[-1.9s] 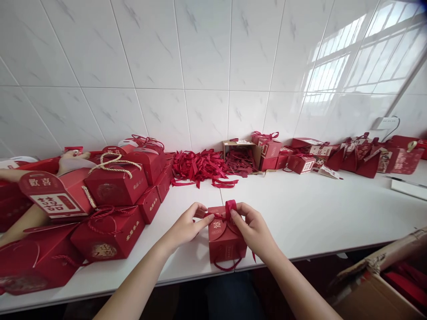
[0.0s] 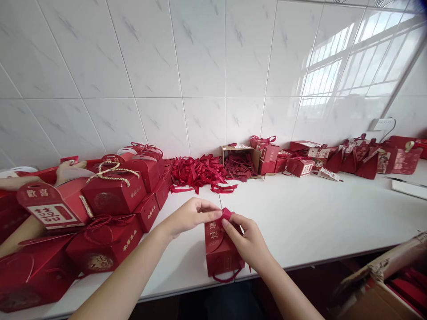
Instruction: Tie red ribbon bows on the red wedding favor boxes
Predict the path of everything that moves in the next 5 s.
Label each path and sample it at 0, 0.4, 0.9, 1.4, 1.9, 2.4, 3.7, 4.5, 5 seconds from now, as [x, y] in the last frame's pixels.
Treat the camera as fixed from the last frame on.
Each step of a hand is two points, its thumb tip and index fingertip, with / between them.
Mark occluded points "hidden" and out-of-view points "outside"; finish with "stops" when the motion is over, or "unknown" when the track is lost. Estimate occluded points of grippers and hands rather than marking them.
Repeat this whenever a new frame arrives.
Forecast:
red satin ribbon: [225, 214] [224, 217] [219, 218] [222, 221] [224, 217] [225, 228] [222, 236] stops
left hand: [224, 211]/[224, 215] [218, 217]/[217, 223] [218, 223]/[217, 224] [222, 220]/[220, 221] [224, 223]/[224, 224] [224, 227]/[223, 230] [216, 233]/[218, 226] [218, 226]/[213, 232] [219, 228]/[211, 234]
right hand: [224, 220]/[227, 235] [228, 217]/[235, 220] [225, 227]/[220, 220] [226, 224]/[223, 234] [226, 221]/[222, 227] [240, 228]/[233, 230] [237, 234]/[217, 243] [237, 235]/[218, 245] [235, 226]/[228, 218]

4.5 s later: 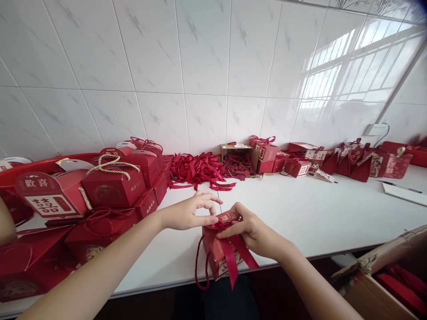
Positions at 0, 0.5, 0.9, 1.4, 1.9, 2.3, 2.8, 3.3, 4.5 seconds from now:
red satin ribbon: [222, 229] [222, 228] [223, 222] [225, 224] [225, 224] [227, 223] [228, 223] [227, 221] [225, 228]
left hand: [218, 220]/[212, 226] [219, 222]/[210, 228] [230, 215]/[224, 222] [226, 222]/[224, 221] [224, 216]/[222, 217] [227, 221]/[223, 215] [229, 218]/[224, 220] [225, 217]/[224, 216] [209, 215]/[205, 215]
right hand: [235, 229]/[217, 238] [233, 221]/[227, 213] [233, 217]/[229, 220] [235, 216]/[233, 220] [236, 217]/[238, 220] [234, 222]/[244, 232] [237, 216]/[251, 228] [240, 212]/[250, 222] [232, 274]/[252, 218]

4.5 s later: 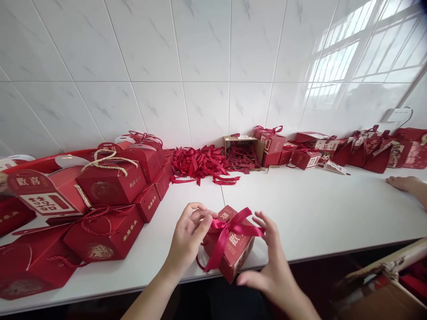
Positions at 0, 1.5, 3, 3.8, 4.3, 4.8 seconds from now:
red favor box with cord handle: [230, 243] [316, 168] [316, 168] hidden hidden hidden
red satin ribbon: [225, 180] [225, 180] [221, 191] [228, 190] [225, 188] [228, 198]
left hand: [210, 213]/[207, 212] [222, 189]/[220, 181] [220, 190]/[222, 193] [224, 187]/[219, 197] [152, 112]/[158, 115] [230, 190]/[225, 199]
right hand: [238, 277]/[259, 215] [225, 187]/[227, 179] [222, 196]/[216, 193] [230, 184]/[229, 192] [228, 184]/[231, 191] [226, 189]/[226, 197]

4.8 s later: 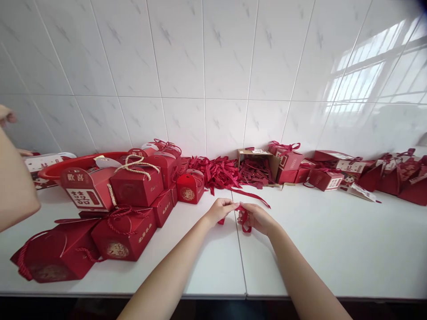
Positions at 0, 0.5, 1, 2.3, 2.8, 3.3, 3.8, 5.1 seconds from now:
red satin ribbon: [241, 212] [244, 203] [262, 196] [247, 214] [280, 184] [262, 189] [257, 195] [256, 201]
red favor box with cord handle: [190, 187] [190, 187] [190, 187] [192, 186] [214, 204] [220, 202] [220, 206] [225, 208]
left hand: [244, 204]/[238, 213] [239, 201]/[229, 209] [235, 198]/[225, 205] [196, 178]/[188, 173] [208, 196]/[210, 183] [220, 196]/[225, 202] [222, 193]/[224, 189] [223, 198]/[230, 194]
right hand: [239, 202]/[239, 211] [254, 197]/[250, 198] [297, 190]/[293, 189] [282, 191]/[288, 190] [296, 135]/[302, 136] [241, 178]/[245, 177] [239, 188]/[240, 184] [238, 189]/[229, 186]

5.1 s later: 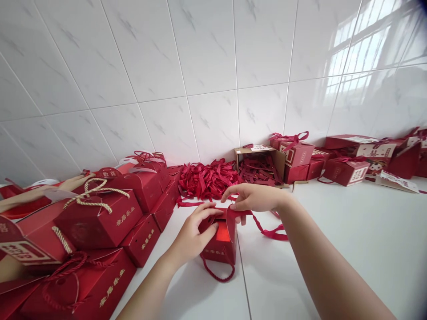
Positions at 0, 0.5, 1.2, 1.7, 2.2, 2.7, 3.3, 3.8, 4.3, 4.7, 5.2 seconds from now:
red satin ribbon: [260, 226] [261, 229] [262, 221] [247, 225] [263, 219] [243, 230] [250, 233] [252, 240] [253, 239] [226, 214] [227, 209]
red favor box with cord handle: [220, 237] [223, 243] [217, 242] [219, 242] [221, 236] [222, 240] [226, 243] [230, 245] [231, 245] [229, 240] [229, 233]
left hand: [216, 222]/[225, 214] [223, 224]/[232, 217] [208, 209]/[209, 212] [210, 218]/[209, 209] [210, 209]/[207, 210] [211, 212]/[208, 209] [213, 220]/[211, 213] [220, 225]/[214, 219] [213, 210]/[210, 222] [195, 217]/[184, 220] [217, 213]/[209, 221]
right hand: [234, 211]/[222, 206] [227, 218]/[227, 223] [222, 217]/[220, 218] [243, 159]/[244, 174] [271, 192]/[282, 202] [218, 211]/[224, 216] [220, 216]/[226, 221] [211, 216]/[223, 225] [222, 222]/[224, 228] [230, 200]/[232, 205] [227, 214]/[247, 213]

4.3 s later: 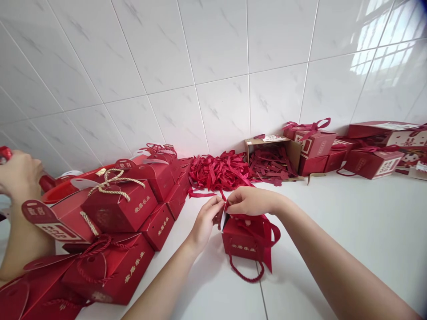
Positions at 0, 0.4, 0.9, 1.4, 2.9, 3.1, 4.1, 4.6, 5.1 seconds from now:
red satin ribbon: [267, 229] [237, 204] [238, 200] [235, 196] [244, 185] [244, 188] [251, 201] [255, 206] [257, 203]
red favor box with cord handle: [244, 235] [242, 230] [242, 223] [236, 221] stops
left hand: [225, 200]/[222, 212] [206, 206]/[195, 210] [229, 204]/[221, 211] [211, 196]/[201, 213] [191, 137]/[204, 140] [184, 144]/[196, 137] [188, 132]/[188, 134] [191, 134]/[192, 134] [201, 135]/[201, 138]
right hand: [234, 212]/[237, 218] [242, 190]/[245, 195] [239, 204]/[259, 204] [252, 184]/[266, 190] [263, 149]/[261, 148] [267, 139]/[269, 145] [297, 119]/[298, 125] [293, 120]/[295, 130] [295, 119]/[298, 133]

